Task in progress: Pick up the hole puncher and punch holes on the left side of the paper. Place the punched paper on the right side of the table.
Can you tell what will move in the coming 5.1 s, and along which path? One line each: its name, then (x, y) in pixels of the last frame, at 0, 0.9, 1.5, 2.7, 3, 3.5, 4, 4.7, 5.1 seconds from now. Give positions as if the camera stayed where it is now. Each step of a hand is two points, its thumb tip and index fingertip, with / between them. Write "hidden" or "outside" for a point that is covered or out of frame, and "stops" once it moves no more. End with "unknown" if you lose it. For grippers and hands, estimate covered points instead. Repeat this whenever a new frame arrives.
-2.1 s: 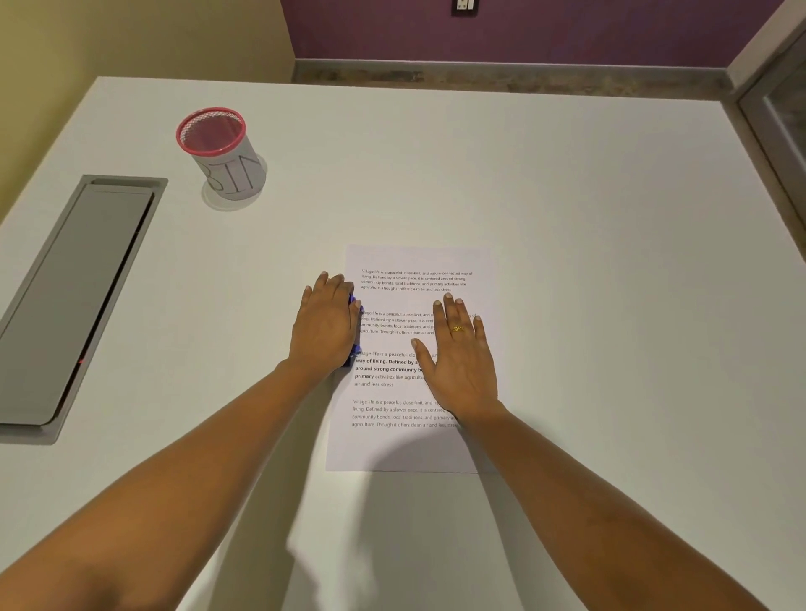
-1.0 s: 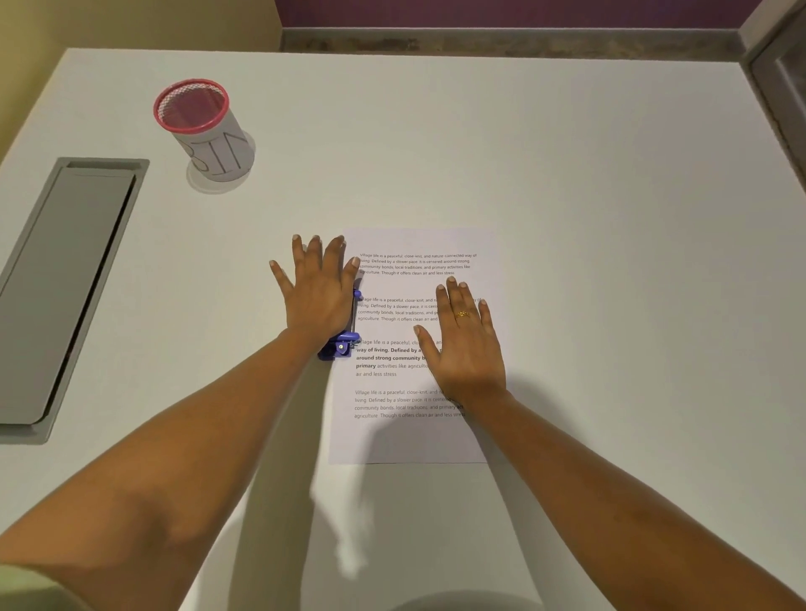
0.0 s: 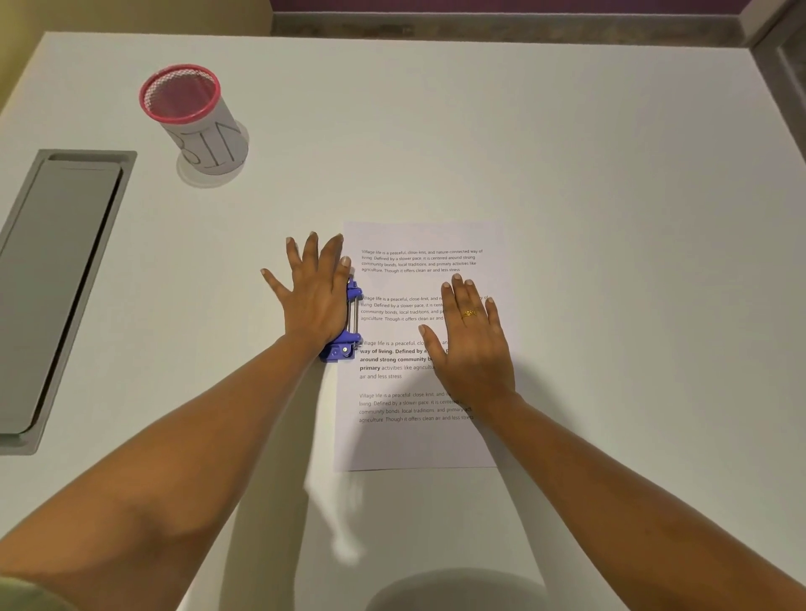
blue hole puncher: (346, 320) (347, 327) (340, 320) (341, 318) (339, 318) (307, 319) (296, 317) stops
printed white paper: (419, 340) (419, 340) (419, 340) (428, 343) (427, 341) (458, 333) (477, 302) (539, 237) (526, 226)
left hand: (338, 259)/(335, 236) (348, 253)/(335, 230) (323, 283)/(314, 274) (329, 314)/(321, 291) (331, 313)/(321, 294) (290, 313)/(283, 292) (374, 280)/(358, 255) (421, 293)/(428, 278) (421, 300)/(426, 291)
right hand: (431, 321)/(453, 288) (426, 322)/(448, 280) (430, 315)/(448, 277) (496, 320)/(498, 321) (503, 318)/(498, 324) (536, 305)/(524, 297) (570, 284)/(558, 272) (632, 291)/(625, 274) (609, 309)/(592, 295)

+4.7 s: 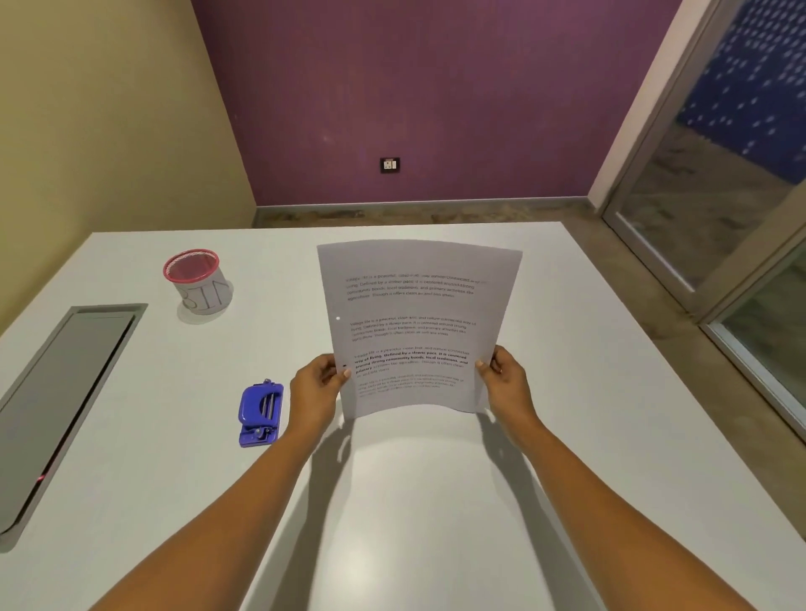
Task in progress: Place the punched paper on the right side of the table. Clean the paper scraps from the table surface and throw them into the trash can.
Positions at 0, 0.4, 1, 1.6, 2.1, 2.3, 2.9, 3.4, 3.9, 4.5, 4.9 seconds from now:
printed white paper: (416, 330) (415, 328) (484, 293) (533, 274) stops
left hand: (347, 373)/(351, 362) (350, 382)/(354, 376) (446, 321)/(446, 316) (499, 285)/(499, 281) (503, 283)/(500, 289) (505, 285)/(495, 290) (490, 357)/(472, 338) (401, 443)/(388, 415) (286, 476)/(281, 470) (246, 407)/(244, 414) (252, 414)/(254, 410)
right hand: (478, 359)/(470, 348) (478, 376)/(469, 370) (549, 313)/(543, 310) (587, 286)/(591, 281) (584, 286)/(592, 282) (587, 288)/(599, 286) (566, 357)/(584, 344) (487, 424)/(504, 397) (375, 474)/(395, 433) (360, 484)/(378, 440) (360, 484)/(377, 439)

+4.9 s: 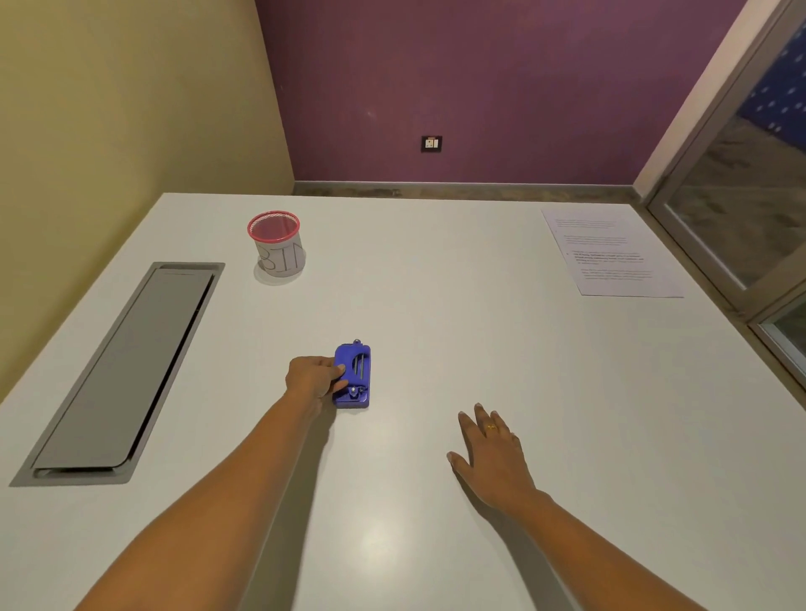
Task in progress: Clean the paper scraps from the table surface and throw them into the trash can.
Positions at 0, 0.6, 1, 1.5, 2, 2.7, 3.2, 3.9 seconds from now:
blue hole puncher: (353, 374) (335, 377) (309, 373) (314, 373) (272, 390) (248, 379) stops
left hand: (342, 373)/(344, 370) (318, 382)/(324, 378) (298, 386)/(310, 379) (307, 390)/(318, 372) (257, 384)/(260, 375) (220, 371)/(210, 365) (316, 400)/(309, 380) (308, 399)/(300, 382)
right hand: (450, 448)/(461, 407) (450, 447)/(461, 407) (451, 445)/(462, 407) (449, 446)/(462, 407) (448, 439)/(461, 402) (448, 422)/(458, 392) (382, 402)/(379, 390) (379, 382)/(363, 386)

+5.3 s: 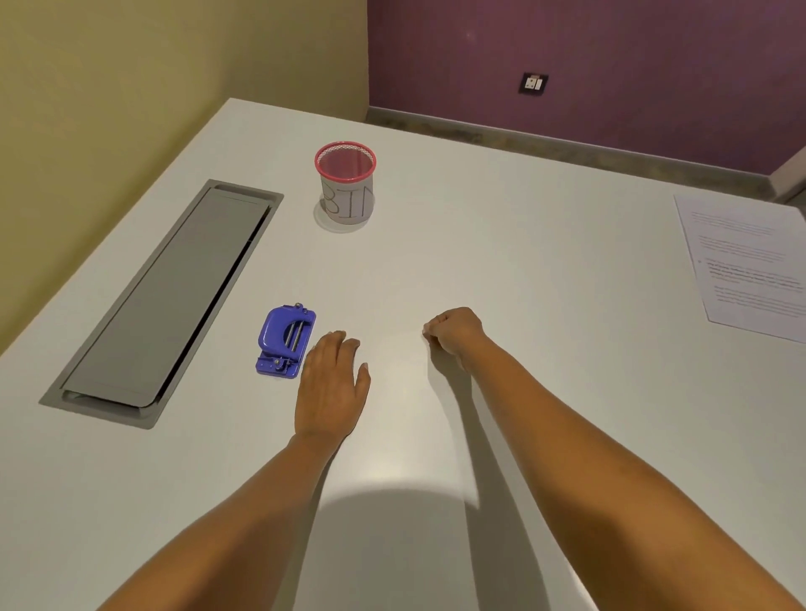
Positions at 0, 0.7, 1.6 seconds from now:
left hand: (358, 368)/(351, 349) (369, 314)/(359, 289) (368, 314)/(358, 289)
right hand: (432, 330)/(430, 328) (367, 178)/(357, 174) (369, 164)/(365, 164)

